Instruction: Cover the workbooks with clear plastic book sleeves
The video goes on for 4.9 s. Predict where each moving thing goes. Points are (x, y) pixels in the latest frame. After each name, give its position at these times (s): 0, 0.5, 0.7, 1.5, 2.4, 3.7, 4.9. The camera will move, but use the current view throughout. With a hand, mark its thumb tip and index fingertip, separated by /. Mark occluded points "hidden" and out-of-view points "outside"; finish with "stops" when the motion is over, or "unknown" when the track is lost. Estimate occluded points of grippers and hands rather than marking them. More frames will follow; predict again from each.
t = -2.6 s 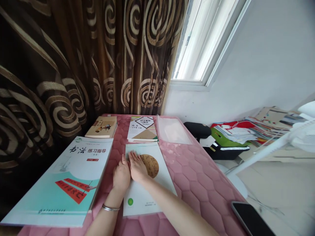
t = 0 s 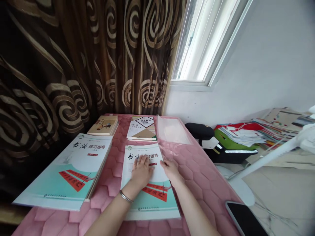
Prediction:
teal and white calligraphy workbook in clear sleeve: (148, 178) (146, 176) (147, 169) stops
left hand: (152, 168)/(149, 158) (126, 161)/(126, 153) (128, 155)/(125, 149) (145, 156)/(142, 148) (149, 189)/(151, 173) (121, 199)/(130, 190) (133, 201)/(138, 194)

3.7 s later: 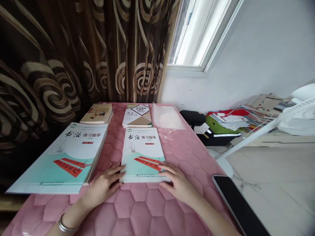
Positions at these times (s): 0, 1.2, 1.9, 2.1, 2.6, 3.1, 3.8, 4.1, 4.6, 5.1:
teal and white calligraphy workbook in clear sleeve: (143, 152) (144, 152) (145, 152) (144, 159) (141, 173) (147, 147) (144, 144) stops
left hand: (120, 181)/(127, 173) (131, 182)/(136, 175) (121, 170)/(124, 168) (121, 180)/(126, 179) (107, 176)/(111, 175) (121, 134)/(120, 128) (129, 156)/(124, 147) (131, 163)/(124, 147) (138, 160)/(141, 158) (125, 160)/(129, 158)
right hand: (162, 181)/(158, 176) (160, 182)/(157, 173) (159, 168)/(156, 168) (147, 152)/(145, 153) (154, 143)/(157, 146) (169, 144)/(170, 150) (167, 141)/(168, 146) (161, 146)/(161, 145) (143, 162)/(144, 160) (158, 160)/(157, 157)

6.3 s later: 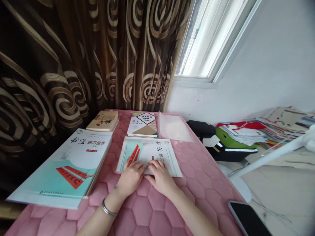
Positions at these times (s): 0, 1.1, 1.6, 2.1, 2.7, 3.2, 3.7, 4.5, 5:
teal and white calligraphy workbook in clear sleeve: (149, 155) (149, 155) (147, 156) (149, 163) (143, 146) (144, 145) stops
left hand: (144, 173)/(147, 171) (116, 172)/(129, 169) (116, 172)/(129, 170) (114, 171)/(125, 169) (122, 164)/(128, 158) (128, 167)/(129, 160) (134, 168)/(138, 164) (125, 166)/(130, 164) (129, 167)/(132, 164)
right hand: (146, 175)/(146, 170) (177, 165)/(168, 161) (150, 143)/(151, 139) (155, 149)/(156, 146) (154, 146)/(155, 150) (163, 154)/(159, 151) (152, 167)/(150, 164) (163, 168)/(160, 166) (162, 170)/(161, 166)

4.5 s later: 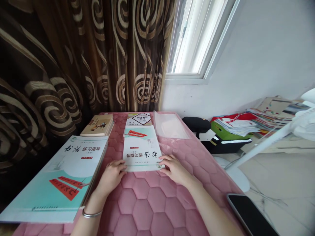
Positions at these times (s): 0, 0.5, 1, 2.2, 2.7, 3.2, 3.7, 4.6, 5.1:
teal and white calligraphy workbook in clear sleeve: (141, 147) (142, 146) (142, 146) (142, 146) (141, 147) (141, 146) (136, 171) (146, 157) (147, 155)
left hand: (123, 171)/(127, 168) (126, 171)/(130, 168) (138, 171)/(141, 168) (138, 171)/(141, 168) (121, 171)/(127, 166) (117, 170)/(126, 166) (114, 166)/(116, 169) (117, 162)/(121, 157) (141, 175)/(142, 175)
right hand: (161, 168)/(158, 167) (160, 171)/(159, 166) (144, 171)/(146, 164) (144, 171)/(145, 168) (162, 169)/(157, 166) (157, 151)/(154, 152) (145, 192)/(144, 194) (149, 177)/(143, 168) (149, 175)/(146, 171)

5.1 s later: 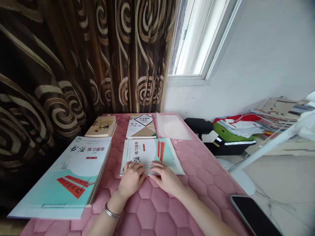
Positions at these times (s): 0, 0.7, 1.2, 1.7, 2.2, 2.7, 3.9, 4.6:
teal and white calligraphy workbook in clear sleeve: (150, 155) (150, 155) (150, 155) (149, 155) (150, 155) (150, 155) (149, 176) (148, 171)
left hand: (145, 175)/(145, 175) (129, 173)/(129, 177) (122, 172)/(129, 174) (140, 175)/(145, 169) (139, 174)/(144, 170) (122, 175)/(136, 170) (116, 167)/(123, 166) (129, 163)/(128, 161)
right hand: (152, 175)/(149, 171) (174, 172)/(172, 174) (182, 172)/(176, 172) (165, 174)/(165, 172) (157, 172)/(158, 170) (178, 174)/(170, 170) (157, 162)/(164, 163) (163, 160)/(163, 168)

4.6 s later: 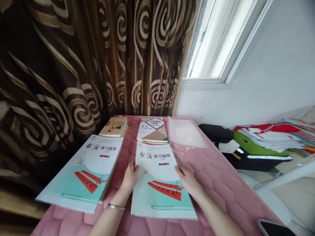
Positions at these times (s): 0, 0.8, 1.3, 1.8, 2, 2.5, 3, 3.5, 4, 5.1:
teal and white calligraphy workbook in clear sleeve: (158, 176) (156, 171) (156, 170) (154, 171) stops
left hand: (140, 164)/(138, 163) (139, 162)/(137, 161) (140, 164)/(140, 165) (178, 216)/(178, 198) (174, 214)/(175, 198) (173, 213)/(176, 197) (170, 198)/(171, 205) (173, 195)/(165, 201) (173, 195)/(166, 202) (171, 195)/(170, 192)
right hand: (175, 166)/(175, 174) (175, 166)/(173, 171) (176, 163)/(171, 164) (173, 168)/(171, 164) (173, 168)/(172, 165) (173, 168)/(172, 165) (174, 169)/(172, 165) (174, 170)/(172, 166) (173, 170)/(172, 165) (176, 190)/(170, 177)

